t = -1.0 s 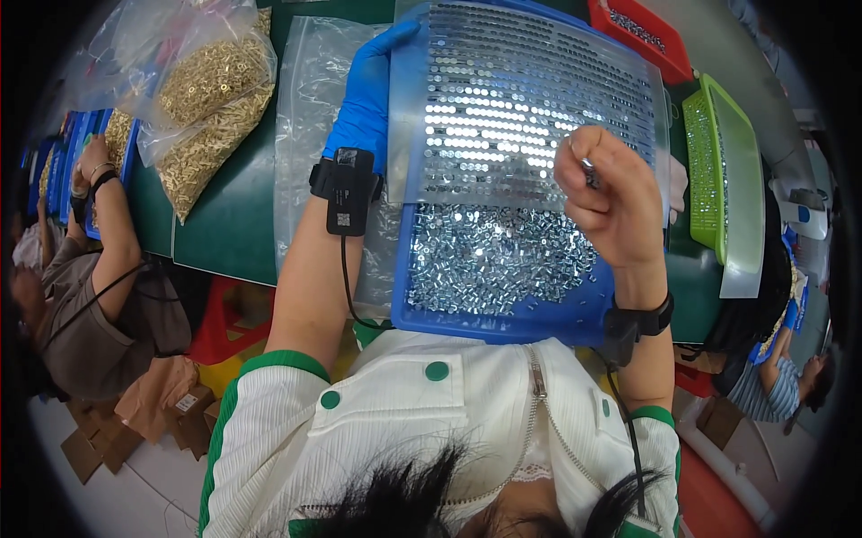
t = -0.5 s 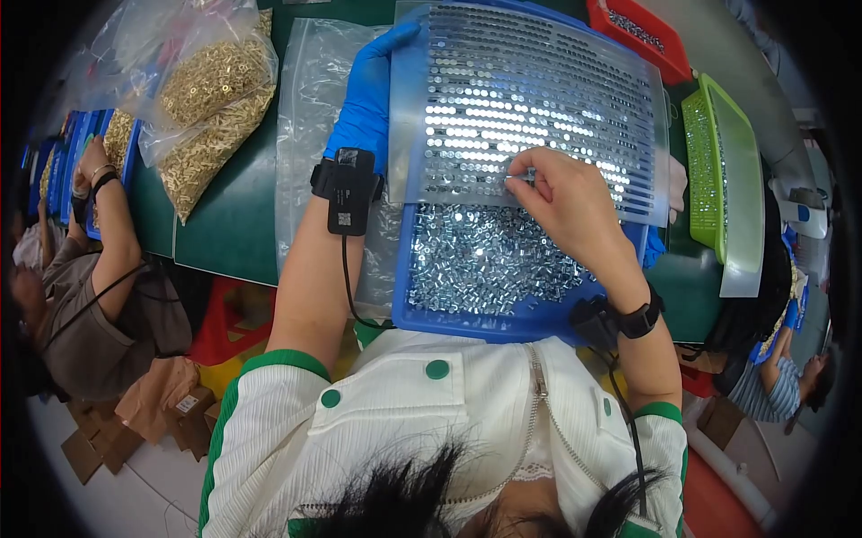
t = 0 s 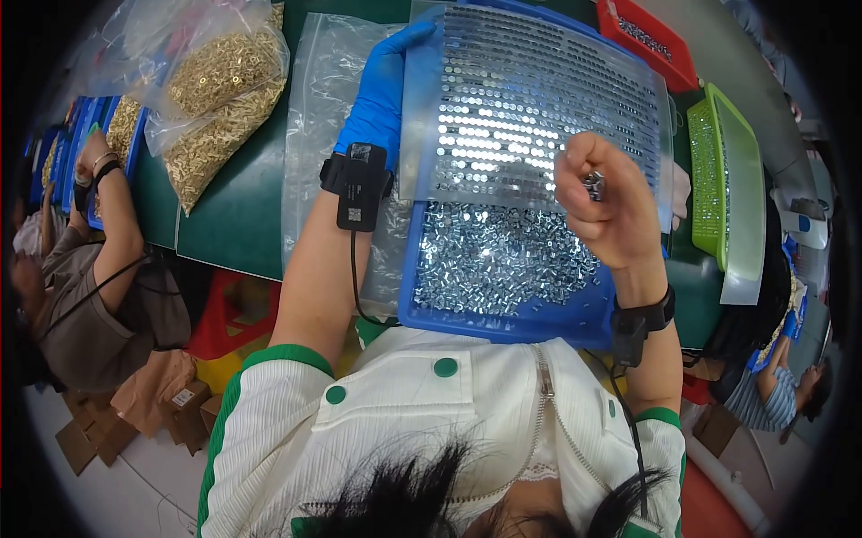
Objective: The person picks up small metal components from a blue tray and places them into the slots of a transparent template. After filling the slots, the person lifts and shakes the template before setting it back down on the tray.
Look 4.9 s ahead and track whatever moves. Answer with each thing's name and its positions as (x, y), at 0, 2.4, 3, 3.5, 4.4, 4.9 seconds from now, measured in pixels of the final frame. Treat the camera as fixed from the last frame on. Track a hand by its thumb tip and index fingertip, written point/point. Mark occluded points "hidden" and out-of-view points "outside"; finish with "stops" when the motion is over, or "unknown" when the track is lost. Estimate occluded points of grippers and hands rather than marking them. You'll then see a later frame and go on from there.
left hand: (432, 24)/(465, 8) (431, 21)/(467, 5) (419, 29)/(445, 14) stops
right hand: (585, 164)/(575, 168) (468, 198)/(472, 187) (678, 103)/(680, 113) (673, 26)/(660, 27) (530, 245)/(507, 202) (504, 197)/(504, 187)

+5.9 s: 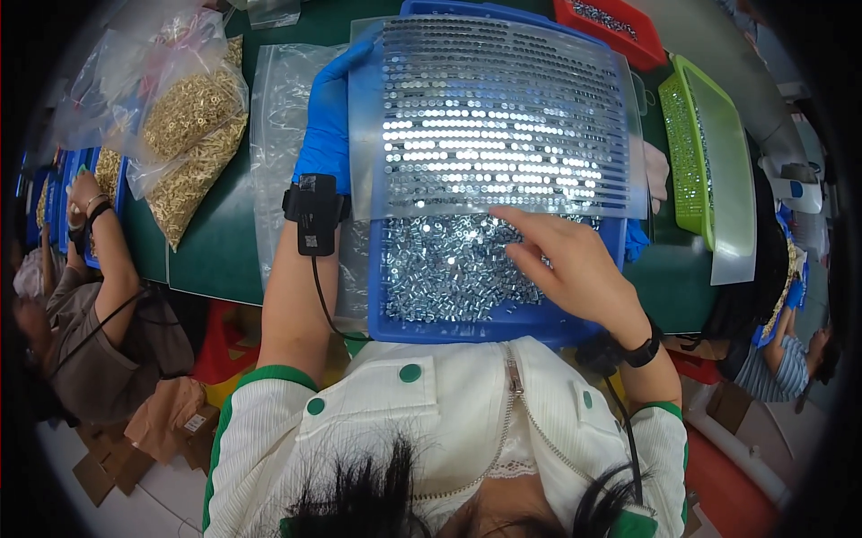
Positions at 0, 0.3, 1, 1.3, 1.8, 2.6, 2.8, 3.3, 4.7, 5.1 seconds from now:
right hand: (517, 250)/(505, 228) (503, 221)/(498, 205) (585, 185)/(573, 185) (533, 243)/(524, 212) (523, 255)/(507, 212) (518, 253)/(499, 210) (521, 249)/(505, 207) (518, 251)/(500, 208) (579, 238)/(572, 225) (616, 211)/(602, 209)

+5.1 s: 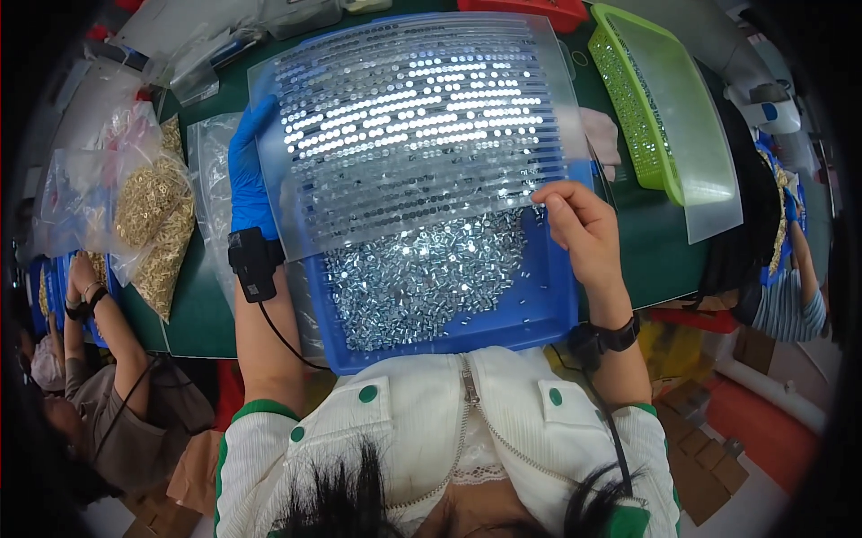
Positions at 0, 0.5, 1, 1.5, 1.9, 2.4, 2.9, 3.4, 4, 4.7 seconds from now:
handful of small silver metal components: hidden hidden hidden hidden (539, 149) (484, 164) hidden hidden hidden hidden
left hand: (267, 101)/(281, 72) (280, 83)/(296, 54) (270, 91)/(283, 65) (272, 91)/(289, 64) (274, 90)/(289, 60) stops
right hand: (550, 196)/(535, 197) (563, 132)/(543, 132) (557, 137)/(543, 136) (488, 164)/(486, 146) (503, 144)/(501, 140) (447, 165)/(439, 155) (399, 211)/(391, 199) (379, 196)/(379, 189) (411, 188)/(397, 176) (387, 205)/(373, 192)

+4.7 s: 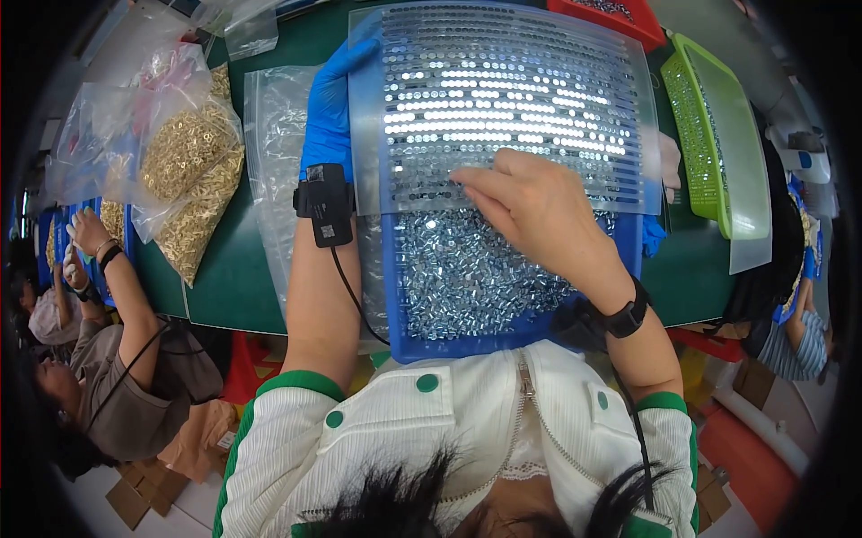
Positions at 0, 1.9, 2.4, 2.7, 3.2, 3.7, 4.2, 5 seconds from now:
right hand: (483, 190)/(470, 175) (567, 142)/(555, 131) (516, 223)/(495, 190) (536, 199)/(522, 177) (588, 169)/(581, 163) (574, 196)/(563, 186) (544, 209)/(528, 194) (524, 208)/(501, 190)

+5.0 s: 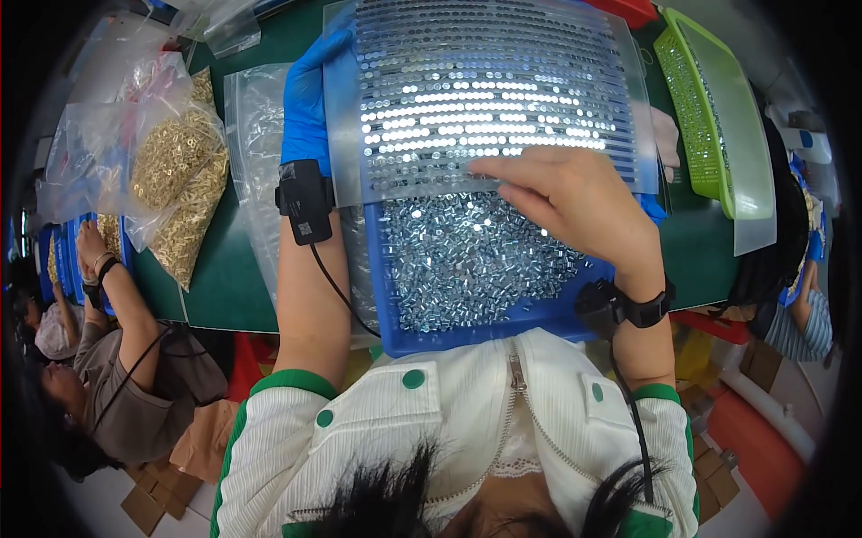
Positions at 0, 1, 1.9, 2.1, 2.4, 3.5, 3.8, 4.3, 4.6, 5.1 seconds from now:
left hand: (331, 35)/(353, 14) (334, 37)/(352, 16) (327, 37)/(349, 15) (323, 38)/(349, 16) (327, 36)/(362, 11) (334, 34)/(356, 10) (324, 38)/(350, 12) (333, 34)/(361, 6) (330, 38)/(362, 8) (346, 25)/outside
right hand: (513, 192)/(488, 174) (498, 187)/(476, 158) (612, 108)/(604, 101) (617, 104)/(613, 97) (636, 104)/(628, 102) (557, 165)/(546, 150) (526, 193)/(509, 176) (530, 187)/(510, 170) (532, 178)/(514, 159) (527, 172)/(517, 157)

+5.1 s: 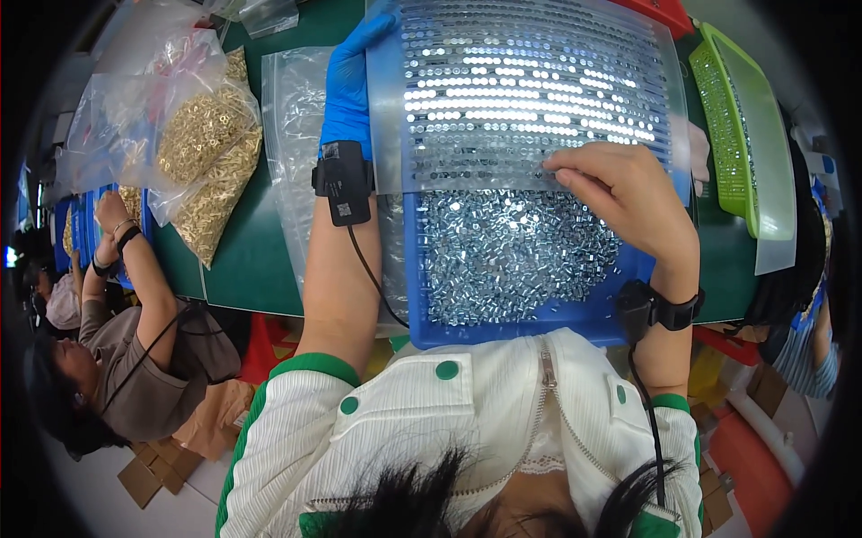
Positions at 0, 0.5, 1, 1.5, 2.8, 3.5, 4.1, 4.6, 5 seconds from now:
transparent slotted plastic template: (529, 86) hidden hidden hidden hidden (540, 91) (540, 83) (548, 71) (550, 79)
right hand: (567, 177)/(558, 161) (551, 165)/(547, 153) (469, 141)/(475, 132) (532, 81)/(531, 90) (676, 35)/(658, 28) outside (685, 139)/(672, 144) (723, 121)/(707, 120) (732, 127)/(716, 124)

